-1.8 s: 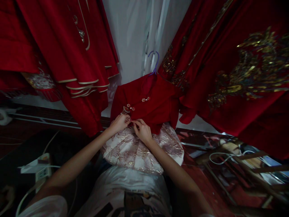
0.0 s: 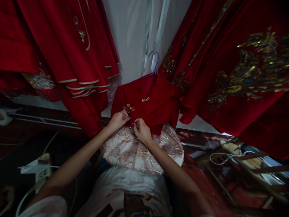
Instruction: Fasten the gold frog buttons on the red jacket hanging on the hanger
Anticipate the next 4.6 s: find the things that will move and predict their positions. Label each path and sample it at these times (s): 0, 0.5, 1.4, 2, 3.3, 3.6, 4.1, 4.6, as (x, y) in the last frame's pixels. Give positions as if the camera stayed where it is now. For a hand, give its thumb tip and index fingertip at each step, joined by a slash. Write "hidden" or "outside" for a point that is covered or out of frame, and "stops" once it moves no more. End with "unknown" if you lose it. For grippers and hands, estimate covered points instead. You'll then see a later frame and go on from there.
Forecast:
right hand: (136, 125)/(135, 122) (136, 125)/(135, 123) (135, 126)/(134, 124) (135, 125)/(132, 122) (134, 122)/(132, 119) (134, 122)/(131, 120) (135, 124)/(133, 122) (133, 122)/(135, 115)

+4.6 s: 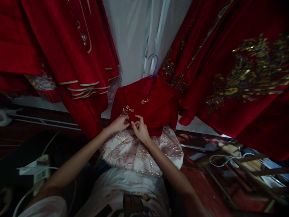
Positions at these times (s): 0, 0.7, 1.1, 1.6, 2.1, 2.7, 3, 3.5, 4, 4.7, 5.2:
left hand: (129, 123)/(129, 122) (128, 120)/(128, 118) (125, 115)/(122, 117) (128, 118)/(129, 115) (139, 132)/(141, 130) (141, 132)/(144, 132) (131, 122)/(131, 112) (131, 122)/(131, 115) (130, 123)/(132, 115) (129, 109)/(130, 109) (130, 107)/(129, 107)
right hand: (133, 123)/(135, 117) (136, 122)/(136, 115) (144, 123)/(145, 112) (146, 124)/(145, 114) (147, 123)/(146, 117) (148, 117)/(149, 111) (143, 123)/(147, 116) (156, 115)/(160, 114) (148, 119)/(151, 119) (153, 115)/(156, 114) (152, 114)/(154, 114)

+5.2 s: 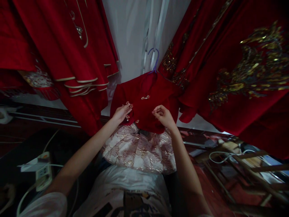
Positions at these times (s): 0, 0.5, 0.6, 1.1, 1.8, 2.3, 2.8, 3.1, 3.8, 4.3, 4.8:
red jacket with gold frog buttons: (145, 102) (145, 102) (146, 102) (147, 100) (148, 101) (148, 100) (146, 89) (148, 89) (121, 113) stops
pink and gold brocade dress: (140, 148) (140, 148) (140, 148) (140, 148) (140, 148) (140, 148) (140, 148) (140, 148) (144, 136) stops
left hand: (130, 104)/(129, 105) (136, 104)/(138, 108) (144, 107)/(146, 114) (149, 100)/(148, 96) (150, 102)/(148, 99) (150, 100)/(148, 98) (134, 88)/(130, 90) (131, 93)/(128, 89) (127, 86)/(128, 85) (118, 98)/(114, 101) (142, 106)/(142, 106)
right hand: (152, 112)/(155, 111) (151, 112)/(153, 111) (147, 118)/(149, 109) (152, 115)/(152, 108) (153, 115)/(152, 109) (155, 99)/(156, 93) (158, 90)/(169, 89) (171, 85)/(176, 89) (183, 92)/(182, 91) (187, 109)/(185, 110) (188, 101)/(188, 100)

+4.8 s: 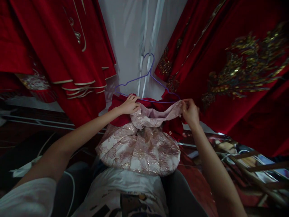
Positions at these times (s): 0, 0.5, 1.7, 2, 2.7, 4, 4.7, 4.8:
red jacket with gold frog buttons: (144, 103) (144, 103) (144, 103) (144, 103) (144, 103) (120, 114) (136, 96) (137, 96)
left hand: (139, 108)/(139, 108) (137, 110)/(138, 111) (114, 91)/(114, 92) (111, 93)/(112, 94) (112, 93)/(114, 94) (123, 103)/(121, 102) (136, 84)/(136, 85) (135, 87)/(134, 89)
right hand: (183, 102)/(183, 102) (188, 103)/(187, 102) (171, 86)/(170, 87) (171, 85)/(170, 87) (170, 85)/(171, 87) (169, 86)/(169, 88) (166, 85)/(168, 90) (162, 91)/(165, 95)

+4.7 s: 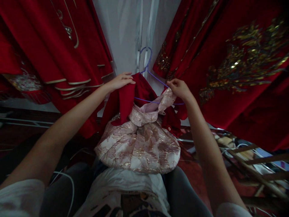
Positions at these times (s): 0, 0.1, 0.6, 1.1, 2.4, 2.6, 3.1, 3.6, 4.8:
red jacket with gold frog buttons: (132, 95) (133, 95) (137, 93) (140, 91) (142, 100) stops
pink and gold brocade dress: (140, 136) (140, 136) (137, 148) stops
left hand: (133, 81)/(133, 83) (132, 85)/(132, 87) (132, 86)/(132, 88) (132, 88)/(132, 87) (139, 105)/(139, 100) (140, 103)/(137, 101) (140, 102)/(139, 101) (143, 104)/(143, 103) (144, 105)/(141, 108)
right hand: (165, 82)/(166, 87) (160, 88)/(164, 92) (157, 91)/(162, 92) (186, 84)/(185, 80) (143, 106)/(146, 99) (146, 102)/(146, 99) (145, 102)/(146, 101) (144, 101)/(145, 101) (145, 103)/(147, 101)

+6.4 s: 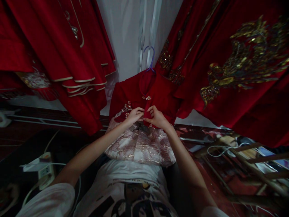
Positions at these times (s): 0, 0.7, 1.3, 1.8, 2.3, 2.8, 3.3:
left hand: (145, 114)/(145, 112) (131, 105)/(128, 104) (130, 101)/(130, 104) (130, 104)/(130, 104) (130, 106)/(130, 105) (130, 107)/(131, 105) (130, 108)/(131, 109)
right hand: (146, 119)/(148, 112) (152, 118)/(152, 115) (131, 111)/(137, 103) (132, 106)/(134, 102) (133, 105)/(133, 101) (133, 106)/(132, 102) (135, 108)/(140, 103)

